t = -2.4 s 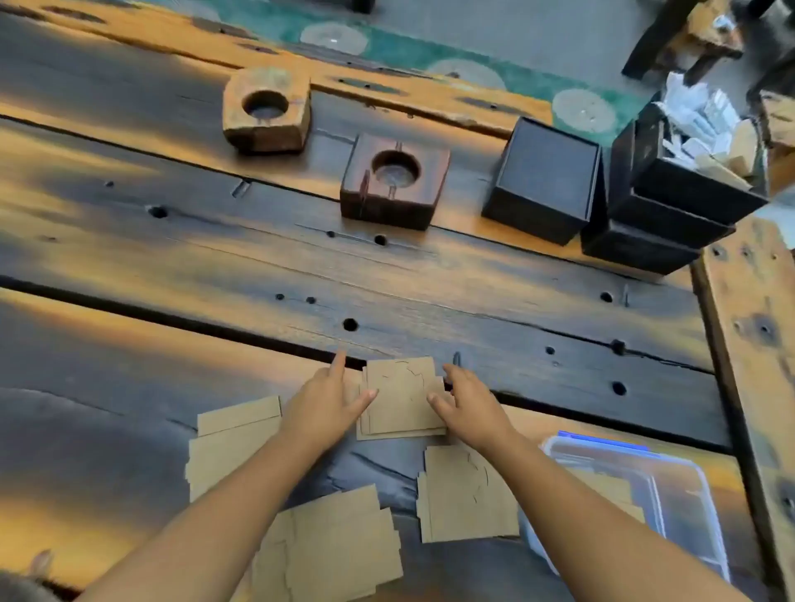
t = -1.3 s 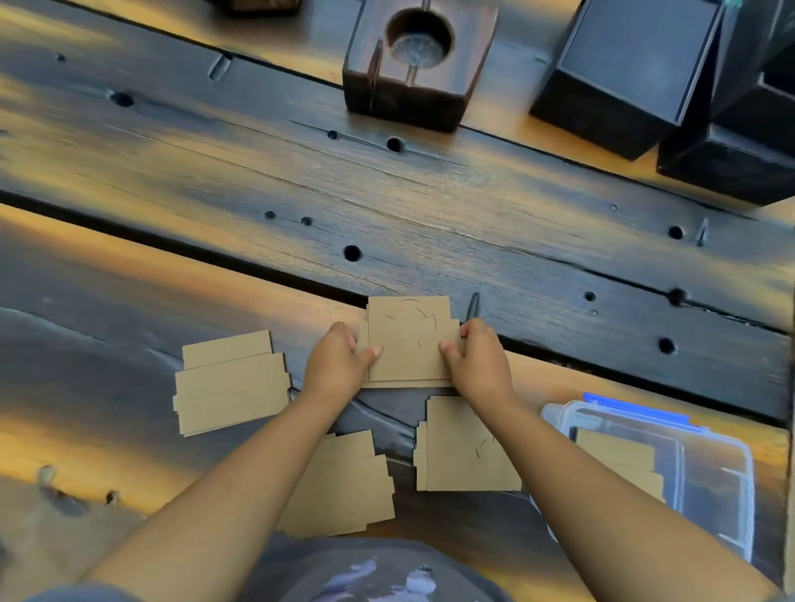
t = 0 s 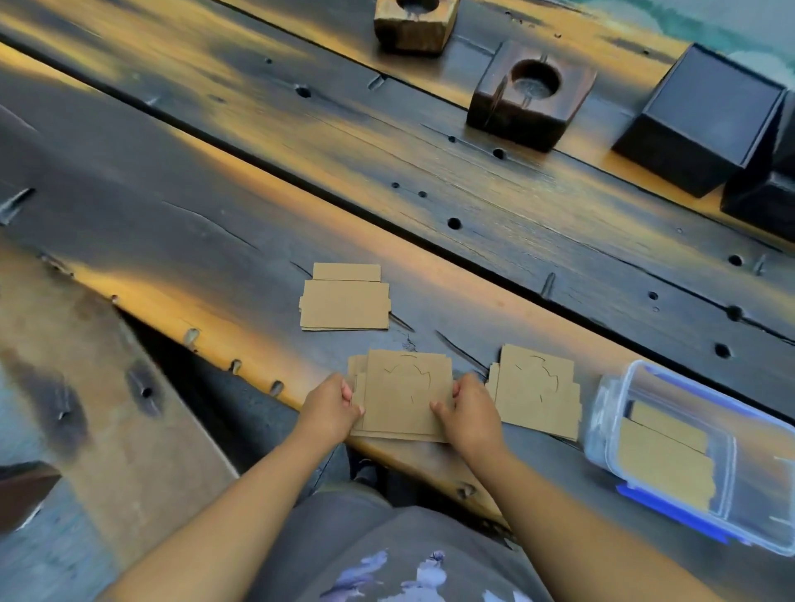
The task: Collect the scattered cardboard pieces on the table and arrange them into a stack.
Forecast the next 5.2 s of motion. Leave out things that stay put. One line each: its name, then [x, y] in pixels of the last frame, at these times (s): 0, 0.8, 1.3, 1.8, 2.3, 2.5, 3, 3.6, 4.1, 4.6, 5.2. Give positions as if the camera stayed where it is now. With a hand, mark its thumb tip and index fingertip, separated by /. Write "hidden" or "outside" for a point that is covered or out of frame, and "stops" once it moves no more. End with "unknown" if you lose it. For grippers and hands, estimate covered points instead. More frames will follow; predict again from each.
brown die-cut cardboard pile: [407, 393] [405, 394] [403, 394] [388, 387] [353, 326] [346, 298] [346, 292] [347, 291] [349, 294] [408, 314] [507, 371]
left hand: [359, 409]/[348, 401] [351, 402]/[339, 395] [359, 405]/[342, 388] [361, 403]/[339, 392] [324, 342]/[300, 335] [316, 313]/[290, 304] [320, 305]/[297, 297] [322, 300]/[297, 290] [329, 303]/[313, 304] [384, 319]/[367, 308] [481, 377]/[460, 362]
right hand: [437, 398]/[454, 396] [442, 400]/[461, 387] [435, 403]/[456, 394] [412, 396]/[435, 386] [383, 336]/[403, 334] [371, 306]/[392, 304] [369, 299]/[392, 293] [369, 292]/[393, 287] [372, 294]/[392, 292] [437, 326]/[454, 323] [538, 395]/[551, 387]

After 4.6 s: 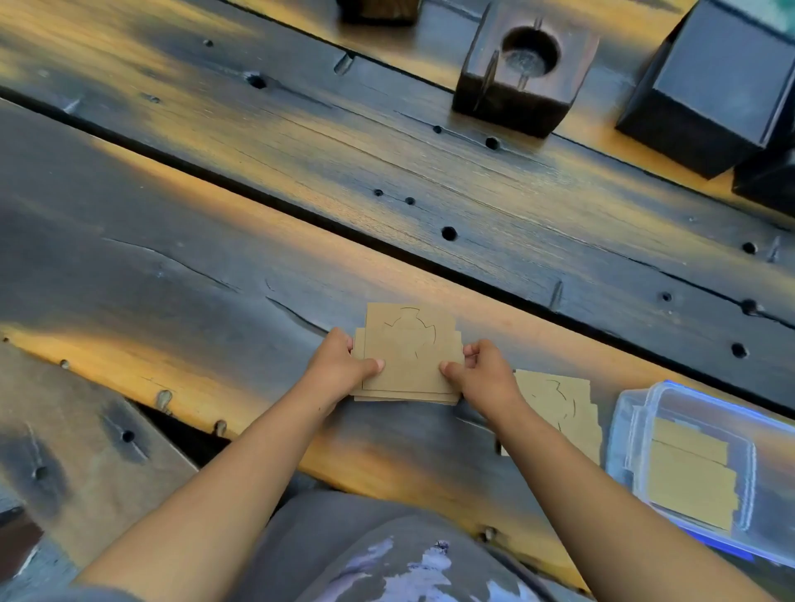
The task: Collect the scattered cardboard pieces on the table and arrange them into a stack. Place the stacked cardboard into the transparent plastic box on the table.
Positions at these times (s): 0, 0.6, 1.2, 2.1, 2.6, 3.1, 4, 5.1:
brown die-cut cardboard pile: [409, 353] [523, 407] [548, 412] [535, 411] [509, 406] [510, 407] [514, 417] [545, 418]
left hand: [383, 362]/[362, 352] [496, 418]/[470, 401] [525, 426]/[501, 403] [506, 422]/[483, 404] [482, 419]/[458, 402] [485, 421]/[457, 394] [486, 435]/[470, 409] [502, 420]/[489, 400]
right hand: [442, 363]/[461, 358] [559, 433]/[569, 417] [574, 443]/[598, 419] [570, 440]/[579, 424] [543, 433]/[546, 426] [539, 424]/[549, 421] [535, 437]/[547, 434] [580, 446]/[586, 440]

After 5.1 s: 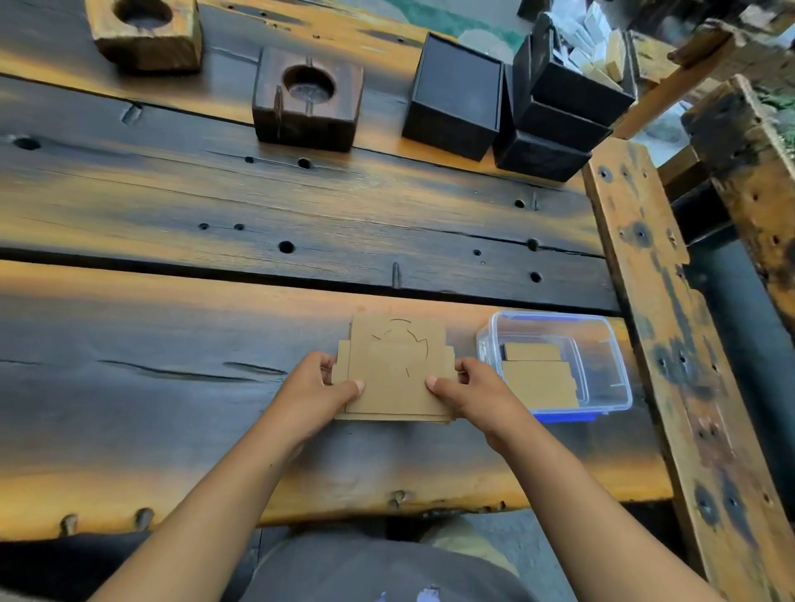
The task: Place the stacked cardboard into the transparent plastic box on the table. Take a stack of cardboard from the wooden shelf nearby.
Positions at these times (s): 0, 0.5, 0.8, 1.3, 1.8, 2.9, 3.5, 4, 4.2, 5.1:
brown die-cut cardboard pile: [396, 367] [563, 360] [638, 345] [638, 350] [618, 351] [587, 354] [580, 356] [608, 364] [618, 370] [717, 476]
left hand: [361, 382]/[347, 370] [476, 373]/[460, 367] [540, 364]/[523, 356] [559, 370]/[541, 361] [545, 372]/[533, 365] [529, 371]/[512, 376] [524, 372]/[504, 375] [525, 375]/[514, 372] [540, 367]/[528, 361] outside
right hand: [427, 379]/[436, 374] [535, 362]/[537, 356] [595, 350]/[591, 344] [605, 361]/[598, 360] [586, 366]/[590, 367] [571, 370]/[570, 374] [565, 371]/[565, 373] [592, 375]/[595, 379] [610, 382]/[606, 379] outside

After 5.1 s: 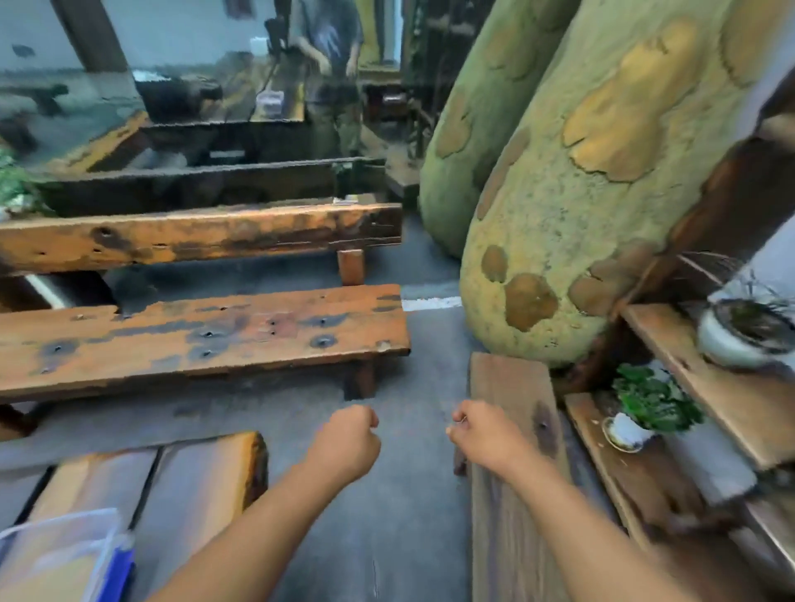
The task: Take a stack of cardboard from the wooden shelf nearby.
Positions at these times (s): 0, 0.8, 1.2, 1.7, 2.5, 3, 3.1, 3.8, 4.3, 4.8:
left hand: [364, 430]/[373, 417] outside outside outside outside outside outside outside outside outside
right hand: [450, 426]/[459, 431] outside outside outside outside outside outside outside outside outside

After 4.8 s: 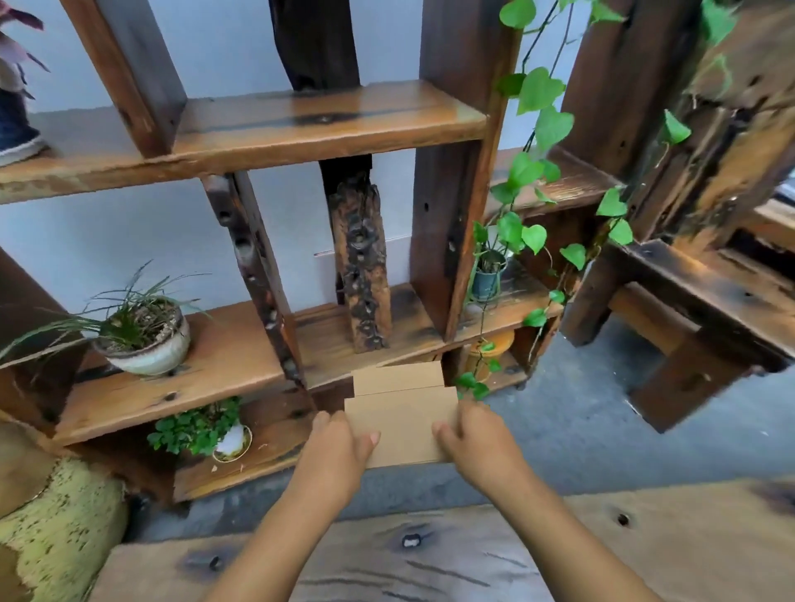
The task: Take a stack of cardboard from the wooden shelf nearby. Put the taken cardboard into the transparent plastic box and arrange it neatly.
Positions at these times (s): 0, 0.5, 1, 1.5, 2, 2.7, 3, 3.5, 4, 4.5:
thick plain cardboard stack: [401, 416] [577, 522] outside hidden hidden hidden hidden hidden hidden hidden
left hand: [371, 423]/[352, 425] [539, 504]/[520, 475] outside unknown
right hand: [440, 417]/[454, 418] [626, 570]/[647, 590] outside unknown

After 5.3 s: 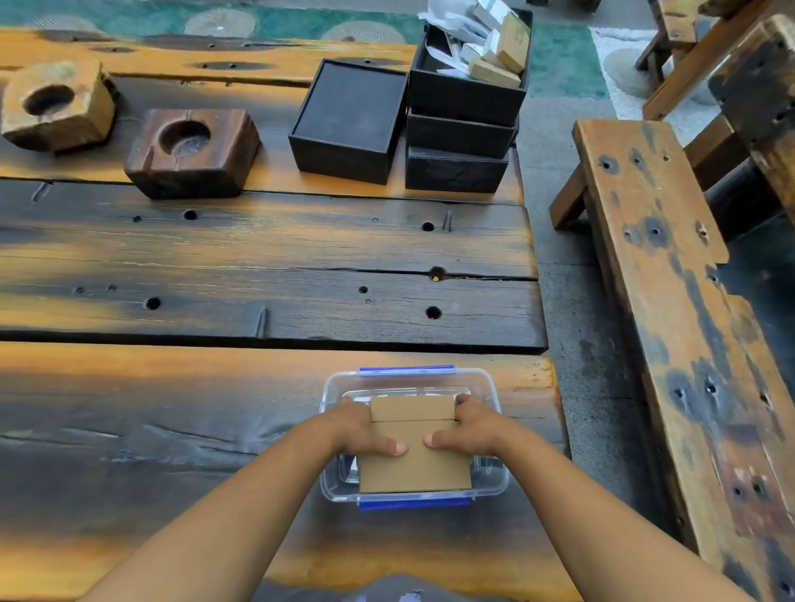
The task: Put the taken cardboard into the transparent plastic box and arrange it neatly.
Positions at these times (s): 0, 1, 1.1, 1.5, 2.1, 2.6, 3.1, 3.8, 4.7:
thick plain cardboard stack: [414, 443] [417, 446] [415, 447] [412, 447] [412, 446] [415, 447] [414, 454] [413, 459] [413, 462]
left hand: [408, 447]/[377, 425] [401, 454]/[391, 444] [405, 455]/[394, 444] [402, 451]/[386, 444] [398, 462]/[377, 439] [399, 456]/[381, 428] [401, 456]/[383, 430] [404, 462]/[374, 431] [397, 480]/[364, 437]
right hand: [422, 440]/[445, 413] [428, 446]/[445, 439] [427, 444]/[444, 439] [422, 445]/[449, 438] [420, 438]/[438, 425] [422, 437]/[435, 421] [430, 442]/[447, 428] [417, 453]/[438, 426] [423, 478]/[444, 421]

